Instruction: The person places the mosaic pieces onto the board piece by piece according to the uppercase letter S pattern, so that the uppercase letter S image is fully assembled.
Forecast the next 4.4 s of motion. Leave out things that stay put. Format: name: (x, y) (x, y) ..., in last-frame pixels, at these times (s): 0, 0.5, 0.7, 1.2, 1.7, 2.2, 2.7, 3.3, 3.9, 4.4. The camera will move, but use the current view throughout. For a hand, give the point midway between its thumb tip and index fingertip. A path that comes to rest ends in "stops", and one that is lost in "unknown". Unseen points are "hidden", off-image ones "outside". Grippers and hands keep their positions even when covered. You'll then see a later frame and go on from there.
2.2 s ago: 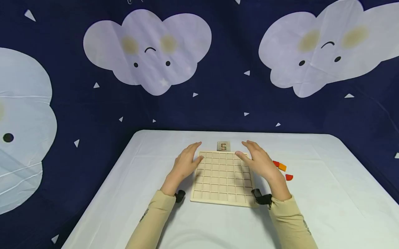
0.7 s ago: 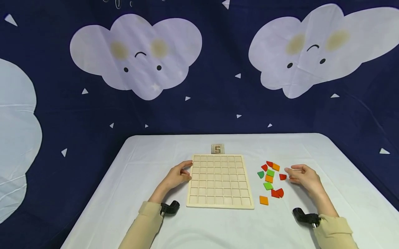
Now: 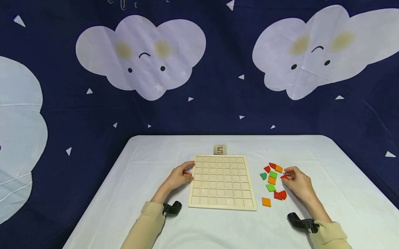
red quarter-circle tile: (285, 178) (286, 170) (286, 158) (240, 159) (240, 159) (238, 158) (248, 156) (255, 161) (253, 149) (230, 152)
right hand: (285, 176) (288, 169) (286, 158) (254, 149) (248, 148) (238, 157) (249, 154) (256, 160) (254, 148) (232, 150)

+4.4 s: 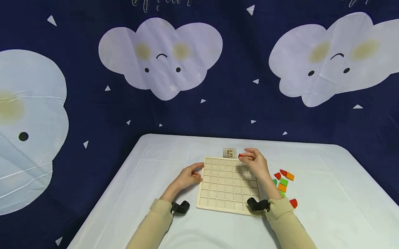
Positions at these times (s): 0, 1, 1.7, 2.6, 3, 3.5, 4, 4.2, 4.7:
red quarter-circle tile: (241, 156) (236, 168) stops
orange square tile: (290, 176) (290, 176) (290, 176) (290, 176) (290, 176) (292, 167) (267, 152) (254, 151) (232, 155)
right hand: (243, 154) (236, 166) (282, 145) (295, 172) (293, 175) (295, 166) (270, 150) (256, 149) (235, 153)

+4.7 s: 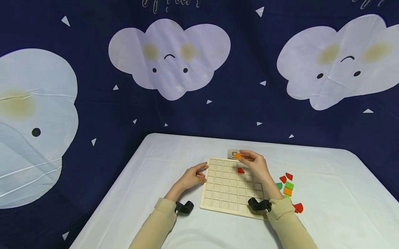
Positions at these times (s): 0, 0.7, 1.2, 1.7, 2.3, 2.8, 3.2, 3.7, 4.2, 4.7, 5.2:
orange square tile: (238, 156) (234, 168) stops
red quarter-circle tile: (289, 176) (289, 176) (289, 176) (289, 176) (289, 176) (289, 176) (290, 177) (289, 176) (293, 166) (270, 154) (242, 155)
right hand: (240, 155) (234, 168) (233, 168) (240, 156) (294, 155) (295, 170) (291, 175) (291, 174) (295, 165) (271, 152) (244, 153)

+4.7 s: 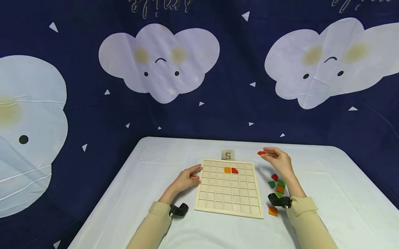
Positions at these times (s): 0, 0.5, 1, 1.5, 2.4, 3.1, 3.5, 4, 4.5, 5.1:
red quarter-circle tile: (261, 153) (235, 155) (222, 161) (220, 168) stops
right hand: (263, 151) (236, 153) (223, 161) (221, 167) (221, 168) (234, 152) (272, 156) (286, 171) (284, 180) (288, 181)

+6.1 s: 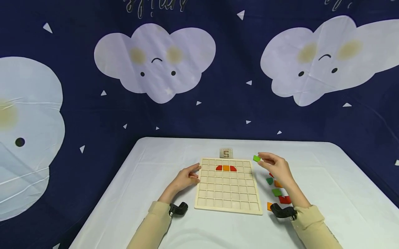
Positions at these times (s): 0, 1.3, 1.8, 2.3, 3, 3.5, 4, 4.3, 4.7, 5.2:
light green square tile: (257, 158) (219, 172) stops
red quarter-circle tile: (271, 175) (271, 175) (271, 175) (271, 175) (271, 175) (271, 174) (270, 173) (270, 173) (272, 164) (249, 161)
right hand: (260, 158) (220, 171) (219, 172) (232, 159) (276, 159) (273, 171) (269, 172) (270, 172) (273, 163) (251, 161)

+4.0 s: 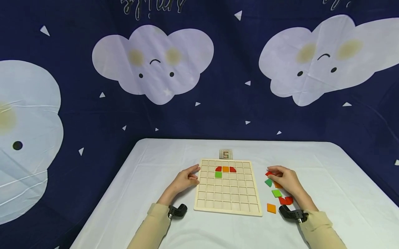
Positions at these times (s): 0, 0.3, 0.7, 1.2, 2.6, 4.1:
red quarter-circle tile: (269, 174) (269, 174) (272, 164) (248, 162) (220, 179) (219, 181)
right hand: (269, 173) (270, 173) (273, 163) (250, 162) (219, 179) (227, 167)

